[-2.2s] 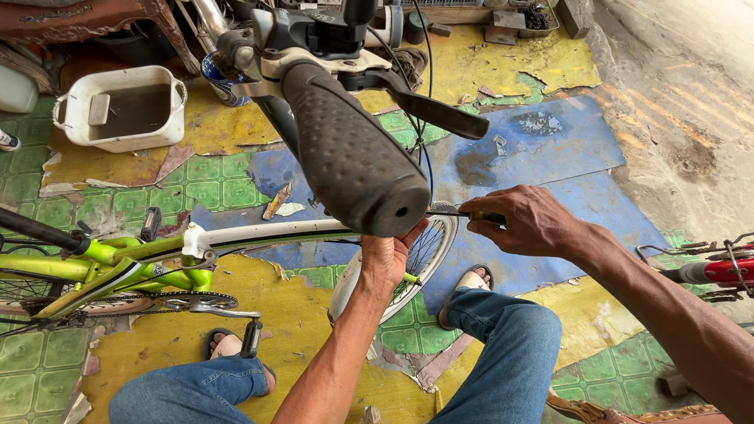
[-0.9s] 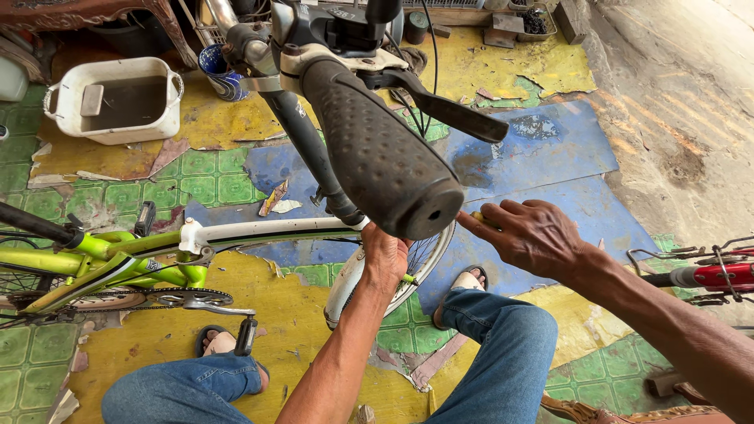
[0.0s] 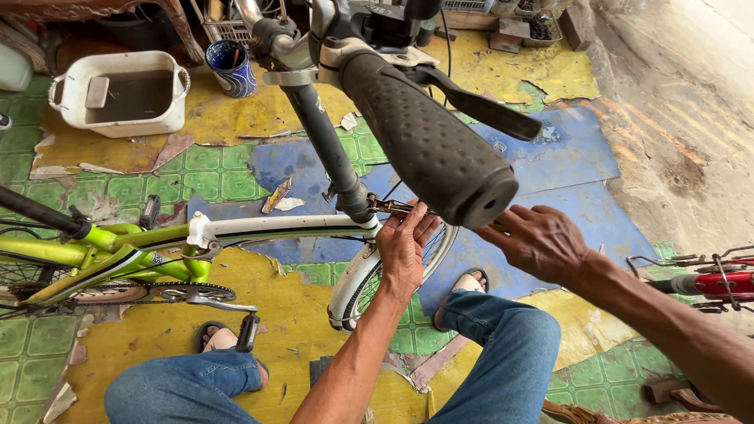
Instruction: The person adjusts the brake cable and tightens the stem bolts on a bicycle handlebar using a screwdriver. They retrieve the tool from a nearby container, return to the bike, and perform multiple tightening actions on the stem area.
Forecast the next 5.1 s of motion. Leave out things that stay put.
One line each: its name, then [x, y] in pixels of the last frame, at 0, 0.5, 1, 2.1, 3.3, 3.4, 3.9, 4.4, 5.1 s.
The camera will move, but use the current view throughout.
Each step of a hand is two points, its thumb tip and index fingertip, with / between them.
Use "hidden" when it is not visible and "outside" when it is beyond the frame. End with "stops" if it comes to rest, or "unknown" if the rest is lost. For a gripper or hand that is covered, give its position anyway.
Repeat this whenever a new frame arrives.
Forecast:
screwdriver with black and yellow handle: [500, 225] [486, 226] [489, 224] [465, 226] [455, 223] [454, 219] [448, 214] [448, 204] [464, 206]
green and white folding bicycle: [238, 227] [237, 228] [237, 228] [236, 228] [244, 225] [245, 223] [241, 226] [266, 230] [301, 232]
left hand: [421, 207]/[418, 203] [409, 203]/[418, 204] [400, 200]/[416, 203] [395, 215]/[400, 214] [410, 207]/[407, 204] [411, 207]/[402, 201] [407, 217]/[407, 215] [415, 211]/[418, 200] [409, 197]/[408, 179]
right hand: [501, 232]/[479, 225] [485, 230]/[496, 241] [484, 228]/[495, 227] [463, 232]/[481, 237] [441, 230]/[446, 216] [438, 228]/[443, 211] [422, 216]/[429, 210] [421, 211]/[430, 177] [432, 209]/[438, 170]

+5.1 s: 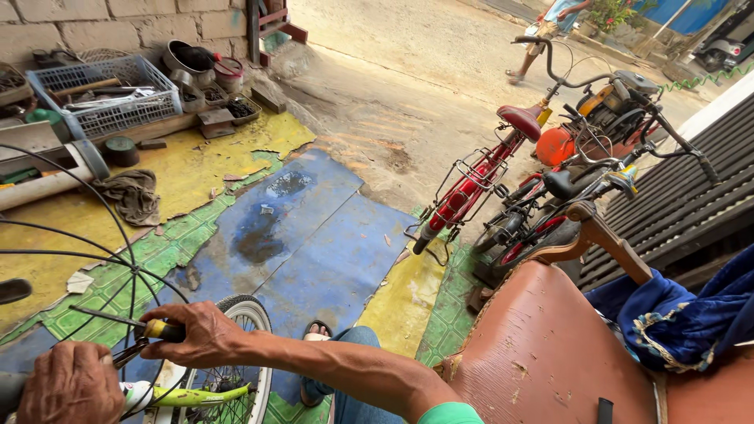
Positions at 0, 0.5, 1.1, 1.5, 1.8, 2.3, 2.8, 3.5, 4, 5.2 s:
screwdriver with black and yellow handle: [153, 329] [151, 329] [143, 333] [136, 336] [130, 341] [181, 323] [191, 316] [120, 343] [91, 342] [108, 320]
left hand: [122, 347]/[109, 331] [134, 357]/[122, 344] [127, 360]/[117, 354] [114, 365]/[106, 363] [130, 364]/[111, 349] [122, 358]/[110, 344] [125, 357]/[112, 349] [68, 396]/[57, 379] outside outside
right hand: [102, 363]/[105, 314] [94, 363]/[101, 313] [94, 366]/[105, 315] [77, 372]/[95, 317] [64, 373]/[82, 322] [169, 345]/[168, 317] [200, 326]/[188, 314] [84, 359]/[91, 358] [55, 362]/[66, 359] [90, 345]/[114, 346]

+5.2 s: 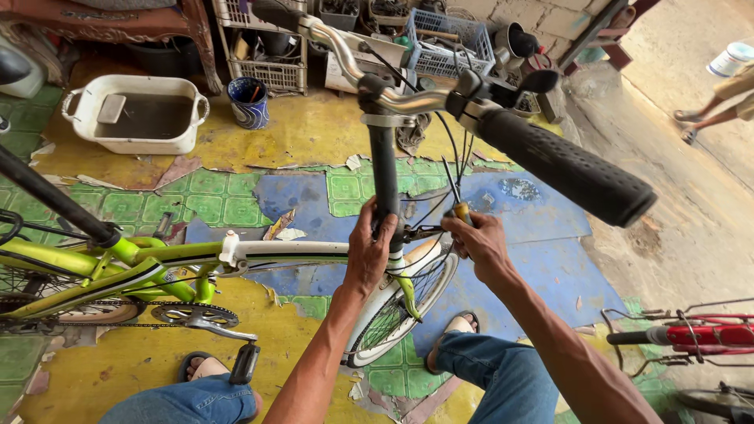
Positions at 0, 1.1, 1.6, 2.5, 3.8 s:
screwdriver with black and yellow handle: [461, 211] [507, 278] [507, 278] [506, 278] [506, 271]
green and white folding bicycle: [269, 249] [283, 251] [285, 251] [304, 251] [284, 254]
left hand: [389, 216]/[379, 198] [441, 238]/[441, 240] [448, 245]/[443, 242] stops
right hand: [442, 218]/[449, 229] [508, 289]/[511, 279] [509, 288]/[508, 280] [507, 290]/[508, 273] [503, 281]/[509, 269]

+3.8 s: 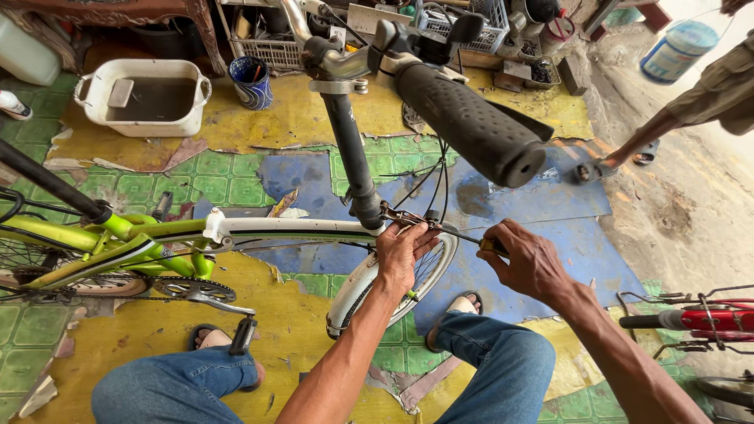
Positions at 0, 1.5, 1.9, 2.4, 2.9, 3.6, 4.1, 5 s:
screwdriver with black and yellow handle: [485, 245] [420, 190] [422, 184] [413, 185] [437, 191] [482, 252] [487, 254] [488, 249]
green and white folding bicycle: [254, 226] [232, 228] [234, 226] [232, 225] [239, 226] [256, 226] stops
left hand: [427, 218]/[423, 215] [394, 199]/[332, 165] [405, 189]/[342, 162] [402, 187]/[348, 166] [382, 213]/[336, 186] [420, 208]/[423, 216] [426, 210]/[431, 215] [427, 210]/[427, 213]
right hand: [481, 255]/[489, 243] [399, 194]/[409, 175] [407, 187]/[407, 175] [403, 187]/[406, 178] [416, 195]/[419, 183] [472, 258]/[475, 246] [483, 263]/[481, 250] [488, 245]/[486, 258]

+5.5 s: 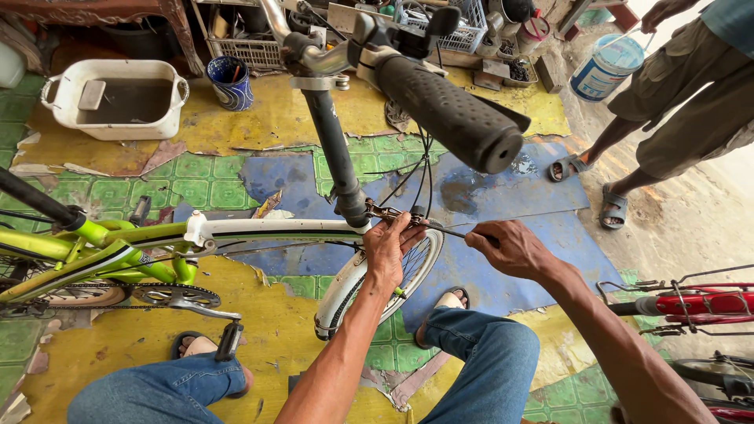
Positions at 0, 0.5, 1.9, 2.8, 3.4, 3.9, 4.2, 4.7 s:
screwdriver with black and yellow handle: [471, 238] [473, 237] [478, 226] [406, 179] [404, 180] [426, 201] [432, 214] [396, 230]
green and white folding bicycle: [236, 227] [232, 228] [232, 228] [218, 227] stops
left hand: [409, 206]/[411, 209] [408, 205]/[410, 209] [380, 200]/[406, 205] [391, 188]/[330, 166] [387, 187]/[339, 176] [344, 205]/[328, 177] [351, 209]/[331, 181] [354, 213]/[329, 179]
right hand: [466, 237]/[471, 241] [465, 243]/[474, 240] [452, 233]/[463, 214] [382, 179]/[390, 193] [377, 178]/[385, 190] [405, 198]/[407, 212] [403, 213]/[401, 199] [369, 220]/[372, 196]

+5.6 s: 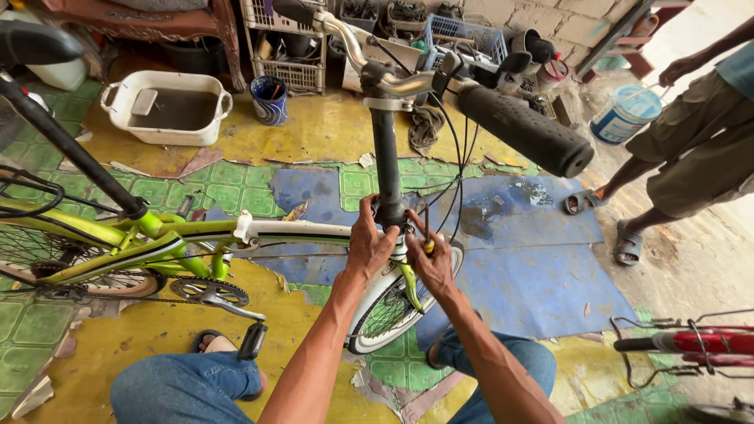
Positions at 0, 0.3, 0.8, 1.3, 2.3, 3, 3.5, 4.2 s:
screwdriver with black and yellow handle: [428, 245] [435, 247] [430, 243] [426, 243] [430, 253] [429, 251] [445, 246] [466, 239]
left hand: [400, 218]/[381, 183] [396, 219]/[377, 185] outside/[603, 388] outside/[580, 415] [410, 194]/[394, 182] [409, 198]/[392, 184] [408, 199]/[394, 185] [421, 236]/[414, 211]
right hand: [404, 229]/[408, 203] [412, 228]/[416, 204] [406, 229]/[413, 203] [403, 231]/[412, 203] [407, 233]/[411, 207] [406, 239]/[417, 219] [414, 237]/[423, 221] [434, 235]/[443, 217]

